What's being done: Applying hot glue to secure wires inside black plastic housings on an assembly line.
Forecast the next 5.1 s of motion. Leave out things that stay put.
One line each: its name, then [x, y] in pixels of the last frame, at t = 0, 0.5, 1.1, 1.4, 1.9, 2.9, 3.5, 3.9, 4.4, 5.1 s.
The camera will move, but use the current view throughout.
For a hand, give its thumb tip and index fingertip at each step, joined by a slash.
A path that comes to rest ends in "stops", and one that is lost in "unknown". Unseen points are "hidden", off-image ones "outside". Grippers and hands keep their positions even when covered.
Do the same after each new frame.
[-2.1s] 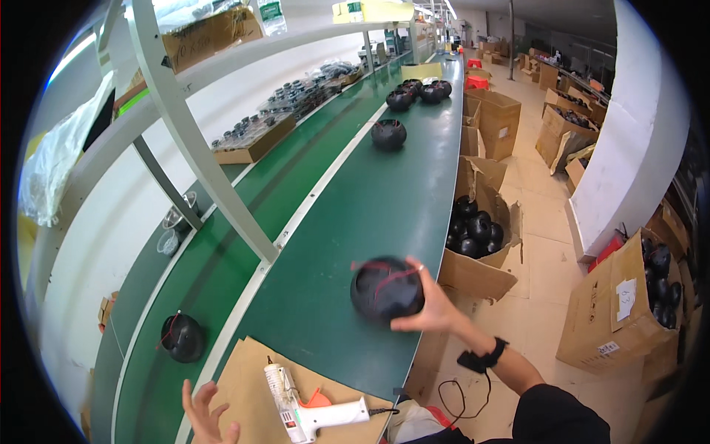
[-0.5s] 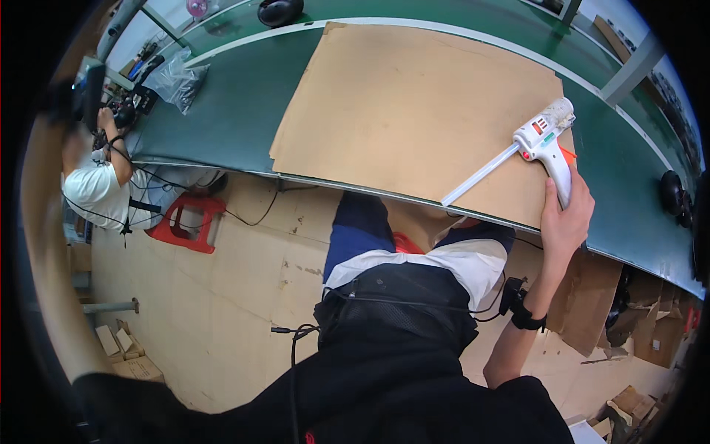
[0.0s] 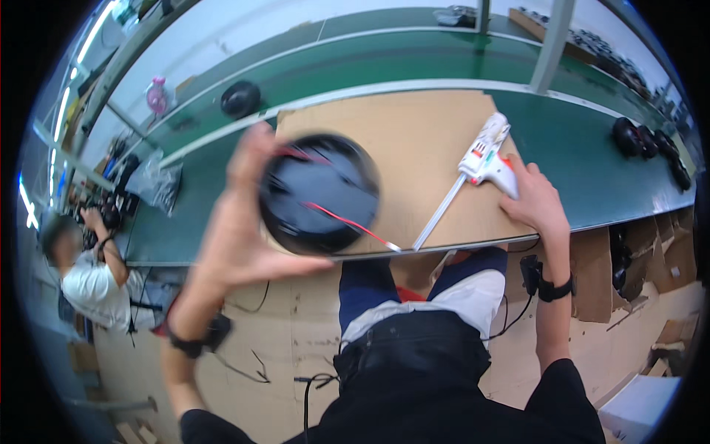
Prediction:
round black plastic housing with wires: [318, 194] [400, 178] [406, 174] [402, 180] [415, 198] [432, 204] [423, 200] [444, 216] [384, 160] [395, 169]
white hot glue gun: [486, 155] [542, 143] [529, 175] [514, 187] [499, 200] [518, 186] [514, 188] [519, 192] [487, 176] [518, 187]
left hand: [323, 259]/[268, 123] [400, 234]/[367, 131] [396, 198]/[405, 183] [391, 163]/[392, 155] [416, 164]/[418, 157] [414, 145]/[418, 139] [407, 152]/[412, 146] [446, 222]/[456, 210] [350, 168]/[359, 159] [364, 161]/[370, 154]
right hand: [507, 200]/[513, 159] [534, 183]/[541, 166] [548, 238]/[539, 232] [545, 272]/[530, 255] [534, 284]/[520, 254] [556, 260]/[543, 221] [557, 272]/[547, 212] [560, 262]/[563, 213] [542, 253]/[542, 188] [557, 258]/[564, 212]

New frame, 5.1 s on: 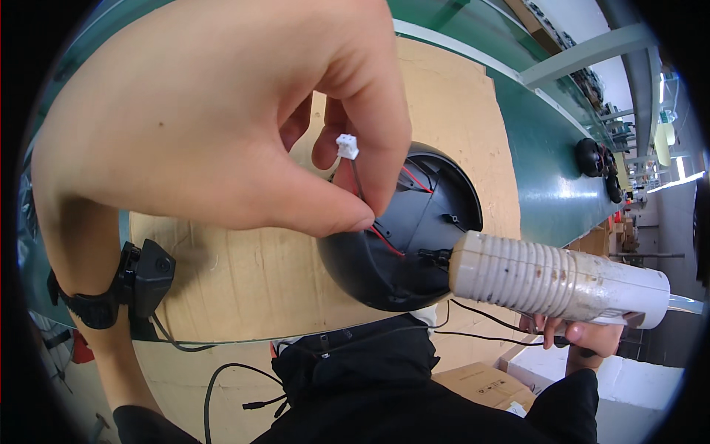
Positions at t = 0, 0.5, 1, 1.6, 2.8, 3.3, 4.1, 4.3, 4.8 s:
round black plastic housing with wires: [401, 228] [407, 222] [431, 231] [388, 229] [381, 232] [389, 229] [394, 233] [407, 223] [402, 230]
white hot glue gun: [557, 282] [562, 285] [555, 283] [563, 253] [557, 255] [560, 262] [551, 259] stops
left hand: [353, 227]/[370, 214] [326, 210]/[353, 199] [411, 187]/[441, 165] [458, 144]/[444, 120] [480, 119]/[447, 114] [463, 125]/[457, 117] [338, 226]/[374, 223] [346, 219]/[381, 219] [338, 222]/[375, 217]
right hand: [558, 347]/[559, 274] [578, 345]/[570, 275] [585, 369]/[593, 308] [523, 324]/[574, 258] [526, 321]/[578, 258] [543, 310]/[575, 262] [543, 311]/[552, 272] [546, 307]/[554, 270] [541, 312]/[564, 264]

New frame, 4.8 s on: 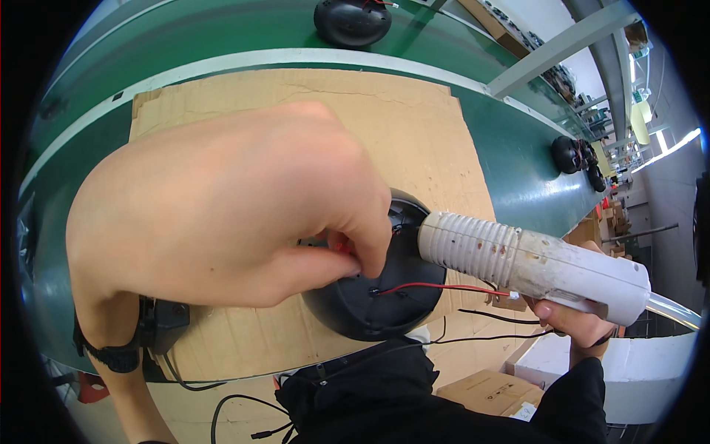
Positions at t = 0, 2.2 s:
white hot glue gun: [532, 266] [522, 245]
left hand: [316, 266]/[348, 258] [333, 334]/[347, 157]
right hand: [527, 319]/[545, 271] [521, 283]/[507, 235]

